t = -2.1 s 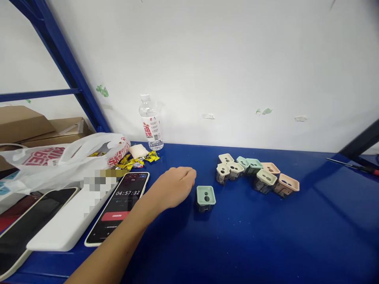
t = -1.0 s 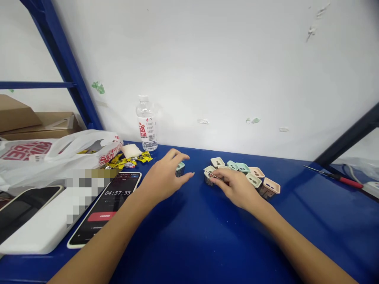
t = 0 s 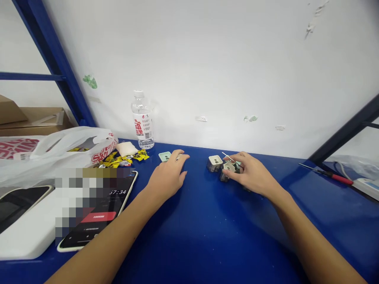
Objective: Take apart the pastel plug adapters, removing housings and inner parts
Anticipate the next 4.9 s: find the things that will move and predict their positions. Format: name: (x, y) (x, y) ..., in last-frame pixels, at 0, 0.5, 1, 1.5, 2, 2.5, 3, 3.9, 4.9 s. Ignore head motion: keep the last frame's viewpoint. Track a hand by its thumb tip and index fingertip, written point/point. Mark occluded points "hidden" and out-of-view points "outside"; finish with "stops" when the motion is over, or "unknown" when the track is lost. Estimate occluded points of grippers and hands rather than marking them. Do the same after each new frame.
cream hexagonal adapter: (227, 170) (214, 170) stops
pink adapter top with inner block: (255, 169) (255, 169) hidden hidden hidden (256, 168) (257, 160) (213, 182) (215, 186)
smoky transparent housing: hidden hidden hidden hidden hidden hidden (248, 164) (198, 198) (195, 196)
small screwdriver with clear and red handle: (232, 159) (224, 167) (237, 154) (253, 152) (243, 156) (263, 153) (261, 152) (222, 171) (214, 180)
left hand: (184, 171)/(188, 158) (197, 181)/(199, 169) (203, 186)/(205, 171) (204, 187)/(206, 174) (206, 188)/(206, 177) (205, 188)/(206, 179) (204, 187)/(205, 179) (197, 211)/(200, 194) (186, 199)/(203, 191)
right hand: (226, 170)/(224, 162) (213, 174)/(215, 174) (228, 165)/(229, 154) (241, 166)/(247, 157) (238, 170)/(235, 160) (249, 160)/(254, 160) (250, 160)/(253, 161) (213, 184)/(207, 170) (211, 192)/(203, 180)

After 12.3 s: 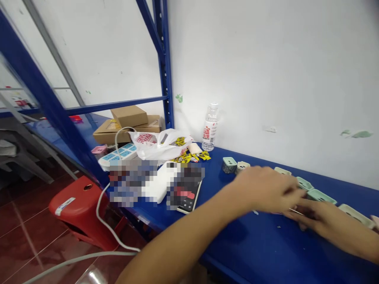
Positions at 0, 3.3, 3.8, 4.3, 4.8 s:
small screwdriver with clear and red handle: (302, 213) hidden (301, 192) (303, 186) (308, 186)
left hand: (301, 191)/(284, 196) (286, 183)/(280, 177) (281, 176)/(279, 177) (283, 175)/(285, 177) (286, 178)/(285, 180)

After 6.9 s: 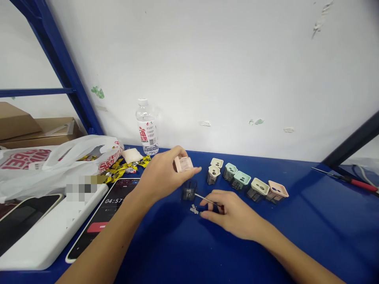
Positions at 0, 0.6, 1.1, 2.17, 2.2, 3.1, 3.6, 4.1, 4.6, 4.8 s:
pink adapter top with inner block: (184, 164) (184, 164) (187, 178) (202, 193) (202, 193) (206, 191) (205, 187) (195, 189) (198, 203) (200, 204)
small screwdriver with clear and red handle: (213, 204) (203, 207) (220, 187) (224, 181) (224, 181) (229, 180) (227, 176) (227, 215) (226, 210) (226, 206)
small metal blade: (194, 207) (195, 209) (207, 193) (211, 186) (211, 186) (209, 191) (208, 190) (194, 194) (199, 206) (200, 206)
left hand: (200, 171)/(186, 165) (200, 167)/(186, 163) (201, 186)/(195, 178) (212, 196)/(210, 192) (212, 197)/(211, 191) (209, 193)/(215, 169) (206, 191)/(213, 174) (207, 198)/(206, 188) (210, 214)/(210, 213) (214, 218)/(212, 211)
right hand: (202, 212)/(204, 212) (200, 207)/(197, 210) (210, 192)/(215, 200) (213, 184)/(216, 192) (214, 184)/(217, 191) (213, 183)/(218, 188) (218, 179)/(220, 189) (232, 216)/(243, 221) (230, 210)/(241, 216) (229, 207)/(240, 214)

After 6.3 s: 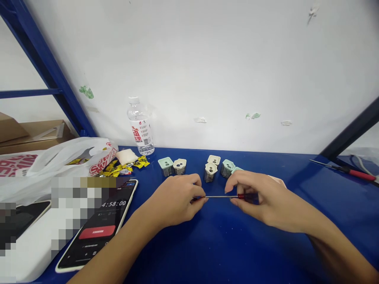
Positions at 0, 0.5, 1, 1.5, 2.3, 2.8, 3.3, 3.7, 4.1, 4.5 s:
pink adapter top with inner block: (193, 200) (191, 193) (196, 193) (196, 194) (198, 194) (197, 194) (196, 193) (196, 193) (196, 192) (192, 194)
small screwdriver with clear and red handle: (236, 196) (236, 176) (234, 180) (230, 184) (228, 189) (228, 191) (228, 187) (228, 189) (226, 191) (230, 191)
left hand: (205, 199)/(202, 205) (206, 190)/(205, 195) (203, 200)/(212, 182) (202, 198)/(210, 184) (205, 200)/(210, 187) (208, 201)/(211, 187) (208, 200)/(211, 182) (207, 199)/(212, 181) (207, 197)/(212, 182) (200, 196)/(206, 192)
right hand: (232, 198)/(229, 195) (241, 174)/(241, 167) (240, 177)/(240, 167) (234, 183)/(233, 171) (236, 192)/(237, 154) (232, 193)/(234, 164) (235, 195)/(233, 158) (236, 193)/(234, 159) (235, 194)/(231, 167) (237, 189)/(235, 174)

